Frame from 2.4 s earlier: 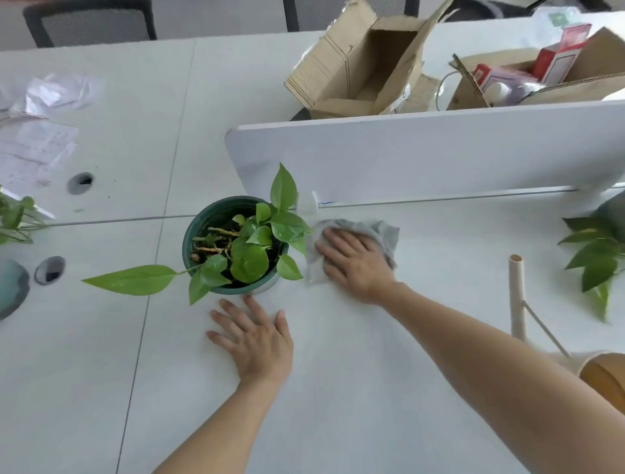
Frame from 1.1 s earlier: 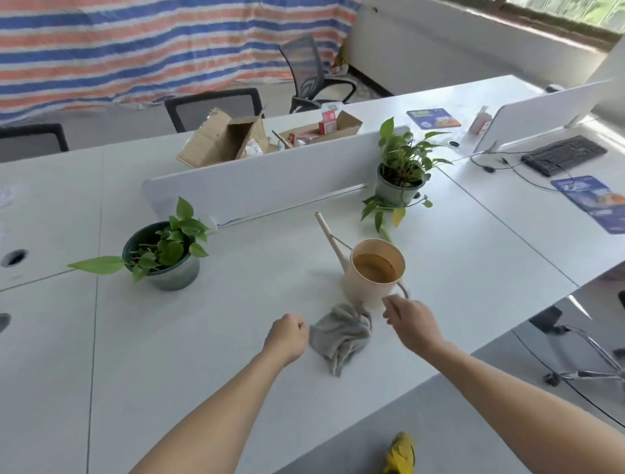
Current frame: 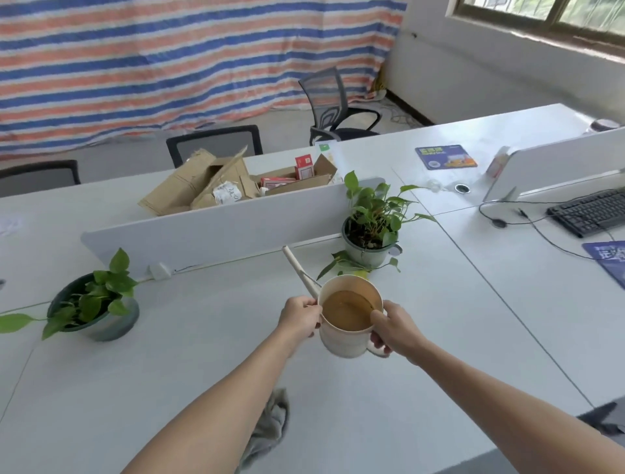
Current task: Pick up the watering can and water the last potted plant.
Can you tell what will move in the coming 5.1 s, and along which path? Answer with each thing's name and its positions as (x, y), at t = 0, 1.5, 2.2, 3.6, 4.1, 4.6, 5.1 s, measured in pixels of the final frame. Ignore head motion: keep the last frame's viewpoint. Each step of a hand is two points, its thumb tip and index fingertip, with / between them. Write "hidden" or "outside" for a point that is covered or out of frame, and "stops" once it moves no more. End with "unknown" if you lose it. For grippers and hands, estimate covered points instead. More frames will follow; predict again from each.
beige watering can: (348, 317) (471, 249) (469, 240) (478, 256) (487, 238) (477, 243) (486, 241)
left hand: (319, 308)/(327, 308) (452, 234)/(453, 235) (444, 223)/(447, 226) (447, 242)/(458, 243) (458, 224)/(464, 226) (441, 230)/(452, 231) (455, 229)/(464, 231)
right hand: (380, 321)/(374, 324) (510, 222)/(508, 237) (507, 214)/(508, 226) (518, 227)/(517, 238) (527, 207)/(527, 221) (518, 213)/(519, 225) (525, 210)/(526, 221)

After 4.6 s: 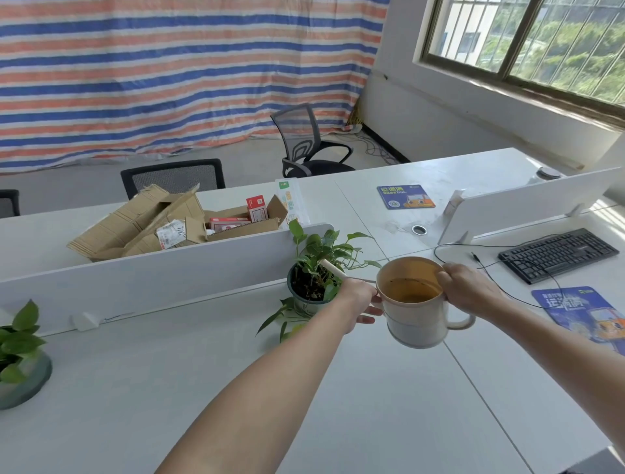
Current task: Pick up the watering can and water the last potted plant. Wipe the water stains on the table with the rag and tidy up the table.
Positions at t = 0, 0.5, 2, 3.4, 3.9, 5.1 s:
beige watering can: (414, 302) (423, 300) (425, 293) (428, 364) (491, 394) (493, 388)
left hand: (370, 293)/(382, 294) (383, 293)/(394, 294) (386, 286)/(398, 288) (393, 354)/(406, 350) (485, 397)/(499, 392) (178, 391)/(183, 408)
right hand: (446, 277)/(448, 288) (453, 273)/(455, 284) (455, 267)/(459, 280) (468, 370)/(463, 380) (544, 404)/(534, 405) (273, 385)/(273, 372)

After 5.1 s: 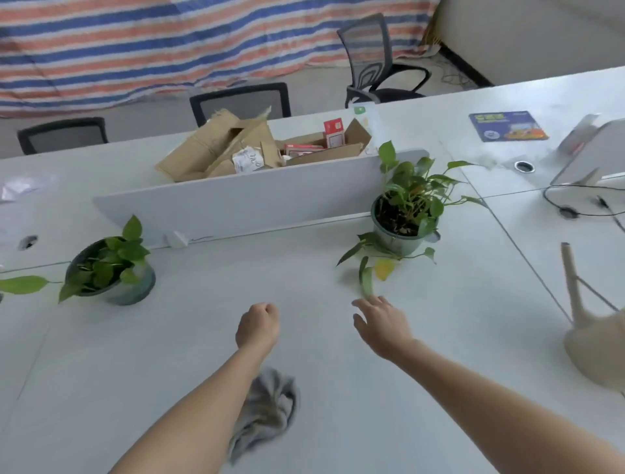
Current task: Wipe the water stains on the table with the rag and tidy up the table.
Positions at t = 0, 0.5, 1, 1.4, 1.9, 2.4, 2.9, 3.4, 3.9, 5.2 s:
gray rag: (266, 410) (291, 315) (310, 252) (270, 278) (392, 341) (338, 345) (346, 341) (346, 341) (346, 341) (380, 263)
bushy potted plant with a yellow leaf: (404, 215) (404, 215) (404, 215) (404, 215) (404, 215) (404, 215) (398, 217) (319, 231) (259, 249) (259, 249)
left hand: (266, 309)/(270, 324) (198, 334)/(185, 323) (212, 315)/(197, 311) (210, 315)/(194, 309) (213, 316)/(197, 304) (271, 306)/(275, 312) (368, 208)/(367, 210) (289, 233)/(292, 238) (229, 288)/(243, 291) (320, 304)/(316, 284)
right hand: (356, 315)/(354, 304) (300, 305)/(296, 286) (303, 249)/(311, 236) (259, 284)/(260, 271) (370, 345)/(381, 319) (327, 347)/(327, 335) (436, 225)/(424, 222) (347, 218)/(334, 225) (319, 241)/(317, 241) (375, 271)/(367, 254)

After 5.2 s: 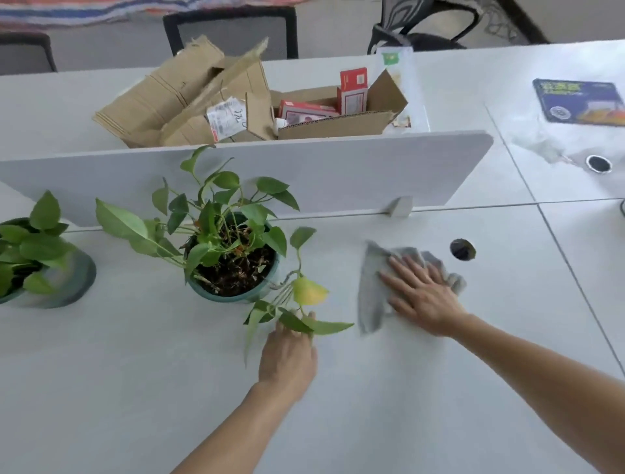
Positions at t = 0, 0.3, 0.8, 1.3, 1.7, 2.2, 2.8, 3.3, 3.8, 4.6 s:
gray rag: (398, 283) (413, 241) (425, 239) (459, 279) (508, 315) (434, 289) (323, 240) (344, 312) (355, 378) (355, 378)
bushy potted plant with a yellow leaf: (232, 256) (232, 256) (232, 256) (232, 256) (232, 256) (232, 256) (232, 256) (232, 256) (232, 256) (311, 265)
left hand: (312, 337)/(309, 305) (372, 301)/(348, 266) (394, 296)/(349, 265) (379, 304)/(349, 267) (370, 313)/(351, 278) (296, 346)/(271, 311) (297, 346)/(268, 313) (295, 351)/(270, 315) (184, 340)/(177, 358) (264, 288)/(274, 285)
right hand: (390, 296)/(382, 268) (398, 248)/(400, 224) (402, 244)/(406, 219) (453, 297)/(459, 270) (484, 339)/(491, 313) (411, 304)/(425, 277) (312, 268)/(305, 243) (340, 343)/(341, 312) (241, 330)/(248, 350) (355, 270)/(355, 288)

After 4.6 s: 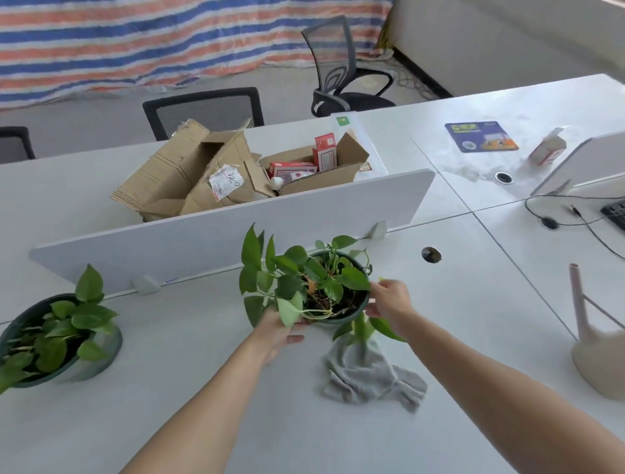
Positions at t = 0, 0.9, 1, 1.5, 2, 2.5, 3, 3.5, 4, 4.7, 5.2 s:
gray rag: (369, 373) (369, 373) (369, 373) (374, 333) (332, 290) (269, 281) (319, 330) (378, 430) (521, 463) outside outside
bushy potted plant with a yellow leaf: (327, 287) (424, 250) stops
left hand: (300, 311)/(305, 308) (412, 306)/(407, 303) (385, 316)/(388, 323) (248, 360)/(247, 377) (207, 383)/(186, 366) (210, 386)/(191, 367) (203, 386)/(185, 368) (291, 458)/(289, 421) outside outside outside
right hand: (364, 284)/(367, 299) (473, 270)/(463, 276) (458, 297)/(449, 298) (380, 343)/(373, 321) (327, 293)/(325, 278) (254, 286)/(253, 270) (311, 340)/(310, 312) (358, 456)/(356, 413) outside/(506, 428) outside/(548, 441) outside

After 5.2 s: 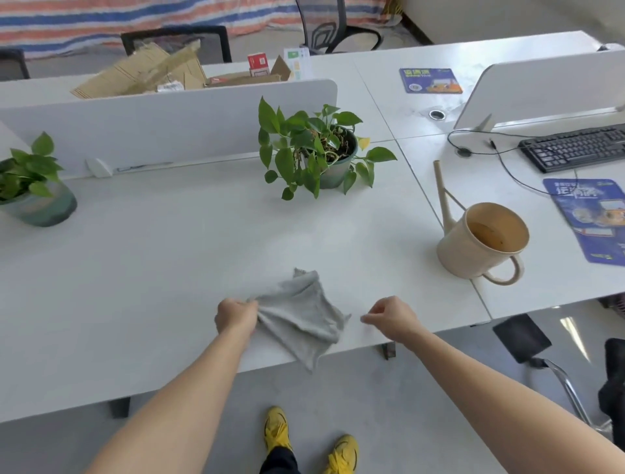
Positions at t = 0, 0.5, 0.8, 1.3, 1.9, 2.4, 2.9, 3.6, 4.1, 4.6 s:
gray rag: (303, 316) (289, 316) (308, 290) (319, 225) (311, 299) (312, 294) (291, 296) stops
beige watering can: (482, 241) (482, 241) (482, 241) (482, 241) (482, 241) (482, 241) (482, 241) (481, 245) (464, 248) (397, 264)
left hand: (254, 304)/(249, 311) (281, 351)/(278, 356) (276, 292)/(273, 292) (269, 228)/(254, 214) (270, 330)/(254, 313) (269, 318)/(280, 308) (225, 311)/(234, 301) (276, 326)/(286, 315) (296, 320)/(299, 310) (292, 330)/(300, 310)
right hand: (362, 319)/(371, 324) (344, 327)/(347, 329) (352, 279)/(358, 272) (363, 206)/(360, 201) (350, 321)/(355, 322) (343, 294)/(360, 293) (304, 291)/(300, 290) (451, 222)/(462, 213) (497, 260)/(488, 267) (423, 283)/(414, 286)

